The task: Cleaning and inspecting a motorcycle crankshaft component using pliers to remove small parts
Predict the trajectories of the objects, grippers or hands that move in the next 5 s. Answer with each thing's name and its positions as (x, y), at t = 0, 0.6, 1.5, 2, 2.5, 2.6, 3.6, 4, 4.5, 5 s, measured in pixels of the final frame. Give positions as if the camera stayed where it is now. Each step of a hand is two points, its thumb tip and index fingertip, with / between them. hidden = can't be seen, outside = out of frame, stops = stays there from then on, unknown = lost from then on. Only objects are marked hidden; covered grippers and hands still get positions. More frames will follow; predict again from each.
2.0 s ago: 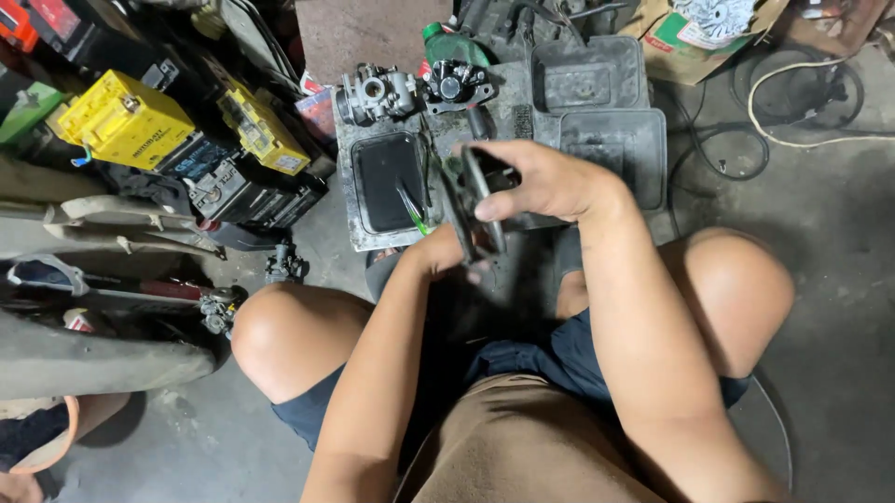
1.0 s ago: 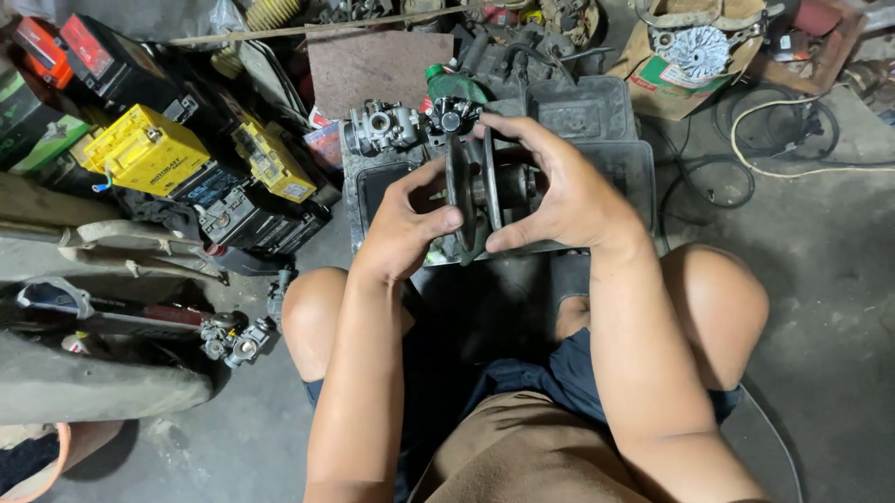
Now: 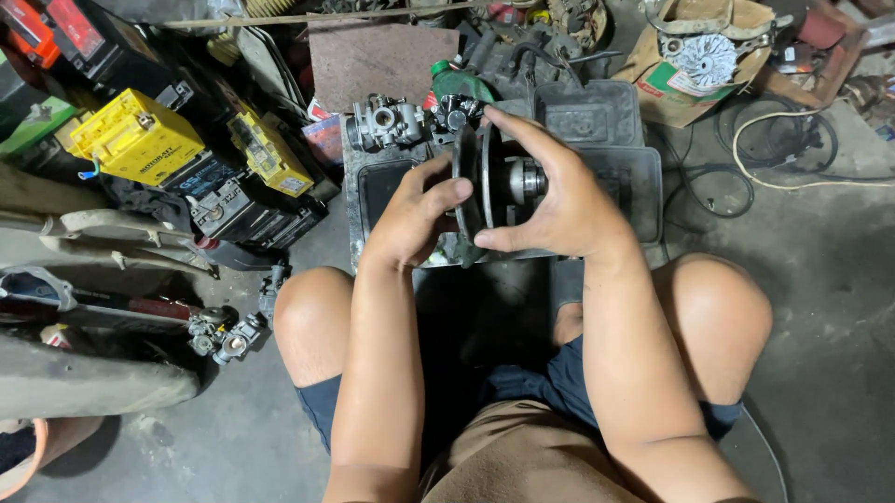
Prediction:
round metal double-disc pulley assembly: (478, 183) (465, 176) (450, 173) (446, 171) (459, 162) (462, 162) (469, 175) (433, 162) (434, 173) (442, 176)
silver cylindrical metal sleeve: (517, 180) (502, 174) (491, 170) (481, 167) (500, 160) (489, 162) (477, 176) (459, 157) (474, 173) hidden
left hand: (465, 181)/(467, 161) (457, 197)/(450, 145) (436, 201)/(451, 150) (431, 177)/(451, 161) (432, 184)/(448, 145) (418, 166)/(450, 156) (393, 156)/(454, 136) (407, 153)/(423, 162) (443, 180)/(401, 130) (460, 200)/(410, 123)
right hand: (473, 254)/(483, 118) (463, 230)/(469, 110) (445, 249)/(448, 110) (448, 220)/(444, 106) (463, 210)/(472, 94) (454, 204)/(474, 87) (531, 145)/(538, 108) (503, 145)/(508, 124) (469, 196)/(468, 152) (440, 187)/(448, 155)

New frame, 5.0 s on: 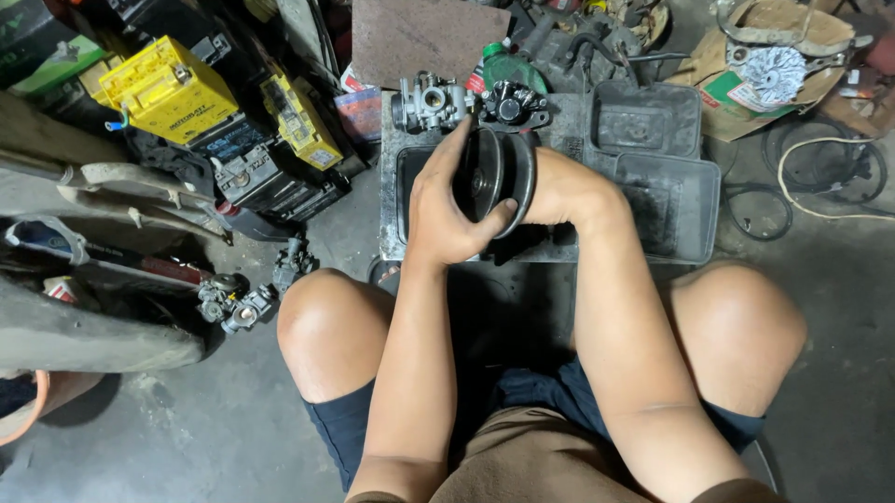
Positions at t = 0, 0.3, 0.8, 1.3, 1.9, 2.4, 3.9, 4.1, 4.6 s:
round metal double-disc pulley assembly: (495, 179) (492, 175) (477, 163) (471, 158) (506, 153) (508, 175) (475, 150) (476, 149) (489, 157)
left hand: (513, 208)/(471, 118) (510, 207)/(464, 117) (494, 176)/(431, 103) (488, 152)/(428, 115) (538, 206)/(447, 98) (526, 196)/(475, 104) (491, 150)/(443, 103) (492, 155)/(445, 94) (511, 178)/(463, 98)
right hand: (491, 191)/(501, 156) (486, 178)/(494, 156) (487, 174)/(490, 171) (479, 143)/(501, 156) (518, 150)/(526, 154) (524, 206)/(528, 192) (499, 145)/(499, 132) (504, 159)/(507, 144) (515, 189)/(517, 182)

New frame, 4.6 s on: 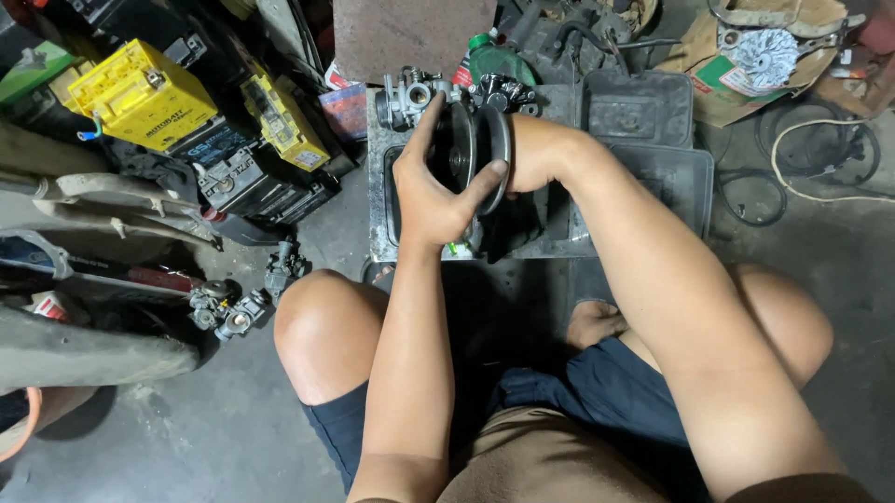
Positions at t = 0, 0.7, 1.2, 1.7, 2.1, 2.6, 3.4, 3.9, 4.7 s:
round metal double-disc pulley assembly: (475, 154) (450, 147) (445, 146) (446, 149) (444, 148) (445, 152) (445, 153) (450, 157) (401, 143)
silver cylindrical metal sleeve: hidden hidden (463, 143) (472, 140) (474, 140) (479, 143) (468, 145) (478, 150) (552, 84)
left hand: (497, 174)/(445, 94) (451, 125)/(415, 105) (407, 130)/(436, 120) (403, 133)/(435, 115) (398, 120)/(431, 105) (400, 128)/(435, 114) (393, 132)/(434, 113) (403, 142)/(436, 115) (357, 150)/(398, 116)
right hand: (504, 184)/(506, 177) (493, 121)/(486, 118) (492, 142)/(448, 86) (470, 174)/(468, 120) (472, 180)/(464, 111) (485, 183)/(465, 115) (478, 178)/(459, 116) (476, 193)/(469, 113) (522, 142)/(523, 56)

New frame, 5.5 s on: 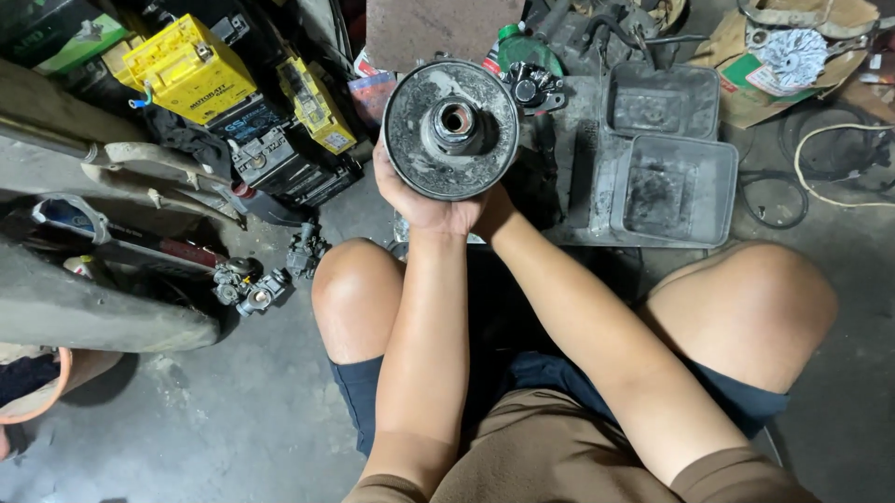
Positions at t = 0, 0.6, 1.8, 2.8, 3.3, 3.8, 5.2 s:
round metal double-disc pulley assembly: (450, 130) (466, 137) (496, 138) (498, 144) (499, 147) (498, 147) (505, 150)
left hand: (388, 138)/(432, 109) (403, 136)/(454, 108) (408, 140)/(472, 107) (421, 139)/(478, 110) (427, 140)/(478, 111) (423, 136)/(484, 115) (436, 129)/(497, 117)
right hand: (434, 183)/(449, 146) (504, 189)/(526, 162) (494, 198)/(550, 81) (484, 200)/(539, 87) (488, 201)/(534, 93) (484, 201)/(538, 98) (502, 184)/(541, 103)

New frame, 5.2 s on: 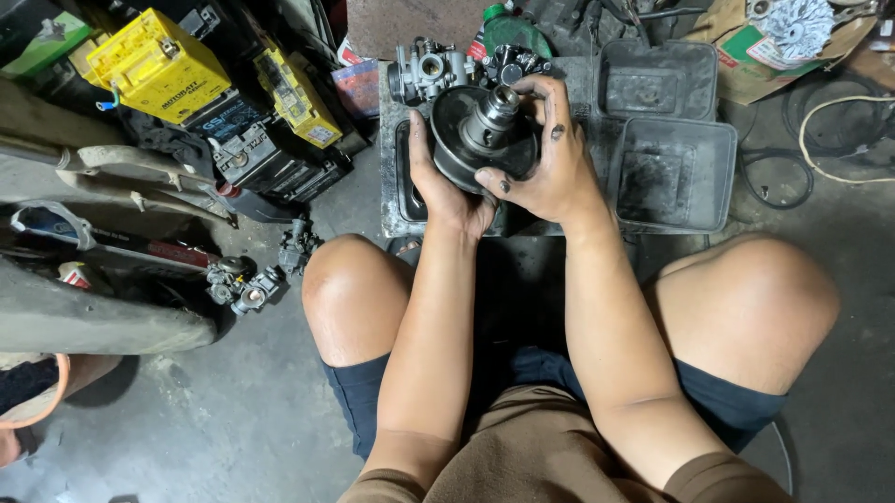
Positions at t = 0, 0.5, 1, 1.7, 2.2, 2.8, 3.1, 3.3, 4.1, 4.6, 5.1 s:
round metal double-disc pulley assembly: (482, 137) (484, 136) (484, 134) (488, 135) (491, 136) (492, 135) (493, 136) (492, 138) (498, 139) (520, 143) (523, 159)
left hand: (409, 117)/(473, 102) (413, 120)/(472, 102) (407, 123)/(471, 100) (413, 121)/(474, 100) (414, 123)/(479, 102) (418, 129)/(476, 104) (421, 124)/(479, 103) (422, 129)/(479, 106) (433, 142)/(478, 106) (491, 197)/(494, 93) (427, 125)/(503, 109)
right hand: (480, 175)/(517, 85) (471, 179)/(520, 85) (472, 178)/(530, 91) (488, 187)/(547, 94) (490, 190)/(552, 105) (483, 190)/(554, 102) (486, 188)/(556, 102) (488, 182)/(554, 99) (505, 200)/(570, 68) (518, 206)/(576, 67) (527, 218)/(567, 74)

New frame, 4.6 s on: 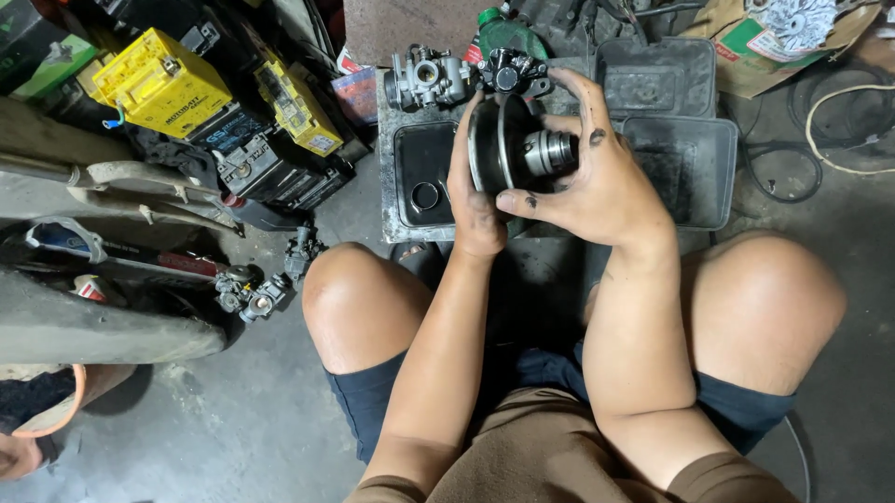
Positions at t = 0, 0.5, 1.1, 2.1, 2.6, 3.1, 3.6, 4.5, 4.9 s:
round metal double-disc pulley assembly: (506, 147) (512, 162) (472, 144) (402, 148) (400, 149) (408, 151) (413, 149) (428, 151) (426, 150)
green-handled long-nose pliers: hidden hidden hidden hidden (535, 144) (511, 114) (520, 151) (504, 179) (499, 177)
left hand: (477, 201)/(480, 98) (416, 133)/(493, 112) (398, 114)/(476, 96) (336, 175)/(382, 99) (336, 177)/(382, 103) (340, 178)/(377, 120) (345, 168)/(374, 126) (371, 162)/(394, 130) (368, 169)/(388, 131)
right hand: (508, 209)/(558, 69) (518, 220)/(549, 76) (540, 152)/(573, 49) (493, 168)/(496, 167) (539, 157)/(532, 146) (547, 113)/(536, 100) (543, 135)/(535, 158) (523, 173)/(539, 204) (518, 169)/(535, 202)

